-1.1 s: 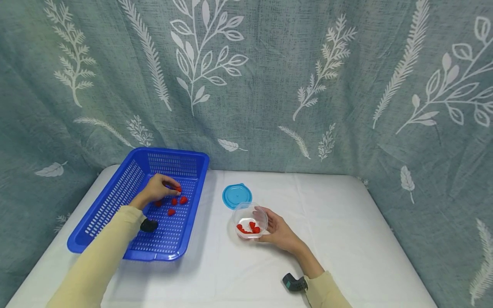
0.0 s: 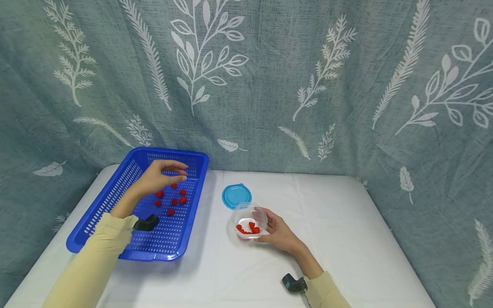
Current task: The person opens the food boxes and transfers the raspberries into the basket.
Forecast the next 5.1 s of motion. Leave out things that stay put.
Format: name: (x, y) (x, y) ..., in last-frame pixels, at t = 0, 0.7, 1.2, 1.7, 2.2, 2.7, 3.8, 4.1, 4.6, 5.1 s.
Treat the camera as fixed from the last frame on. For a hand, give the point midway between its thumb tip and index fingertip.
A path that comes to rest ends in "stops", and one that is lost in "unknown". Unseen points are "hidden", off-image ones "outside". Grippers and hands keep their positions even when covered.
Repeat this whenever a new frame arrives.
red raspberry: (252, 225) (252, 225) (252, 225) (251, 225) (251, 227) (252, 227) (244, 228) (228, 223) (184, 196) (161, 171)
left hand: (195, 173) (253, 226) (261, 218) (258, 221) (258, 225) (259, 224) (251, 224) (237, 218) (195, 193) (170, 170)

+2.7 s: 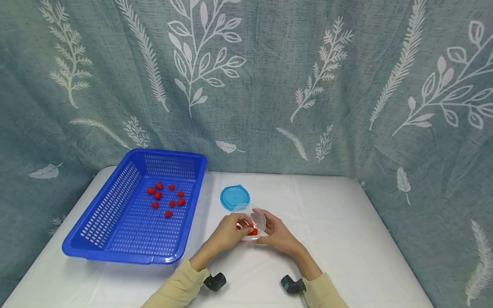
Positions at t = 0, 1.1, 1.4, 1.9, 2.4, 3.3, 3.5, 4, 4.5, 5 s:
red raspberry: (250, 228) (242, 229) (226, 225) (182, 197) (158, 172) (170, 186) (168, 193) (167, 195) (166, 197) (165, 201)
left hand: (258, 226) (249, 226) (235, 220) (193, 194) (168, 172) (180, 187) (180, 193) (178, 196) (178, 196) (190, 171)

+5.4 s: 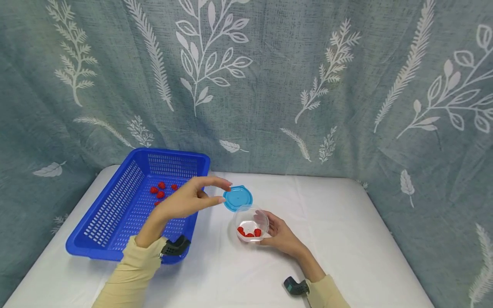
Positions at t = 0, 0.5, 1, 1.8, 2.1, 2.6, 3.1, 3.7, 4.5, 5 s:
red raspberry: (250, 235) hidden hidden hidden hidden (254, 233) (254, 233) (254, 233) (253, 230) (243, 226)
left hand: (234, 193) (261, 225) (261, 222) (256, 231) (256, 232) (259, 230) (261, 230) (261, 230) (261, 228) (252, 223)

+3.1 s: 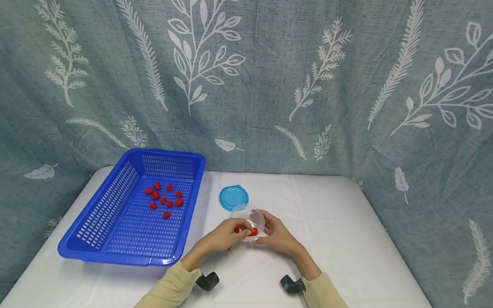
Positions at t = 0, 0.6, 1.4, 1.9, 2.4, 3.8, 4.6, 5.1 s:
red raspberry: (250, 233) (250, 232) (249, 229) (239, 225) (218, 226) (171, 184) (172, 194) (172, 197)
left hand: (256, 230) (257, 229) (257, 228) (248, 223) (228, 223) (182, 185) (181, 193) (192, 176)

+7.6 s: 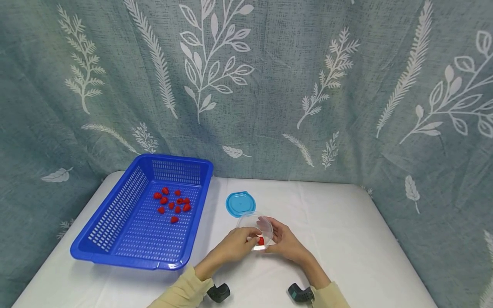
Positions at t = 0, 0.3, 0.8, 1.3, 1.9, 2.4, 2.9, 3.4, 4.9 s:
red raspberry: (260, 241) (260, 241) (260, 242) (261, 241) (261, 240) (256, 234) (250, 233) (250, 243) (175, 166)
left hand: (266, 235) (265, 234) (265, 235) (266, 237) (267, 236) (265, 229) (258, 232) (259, 242) (186, 168)

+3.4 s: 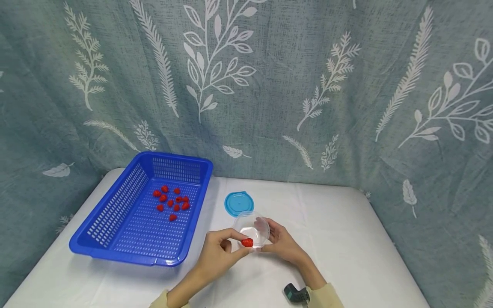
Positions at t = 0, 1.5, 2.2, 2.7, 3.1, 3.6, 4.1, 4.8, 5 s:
red raspberry: (247, 242) (175, 165) (175, 185) (174, 191) (174, 192) (172, 193) stops
left hand: (257, 242) (186, 167) (183, 186) (183, 192) (184, 190) (195, 177) (228, 218) (257, 227) (259, 230)

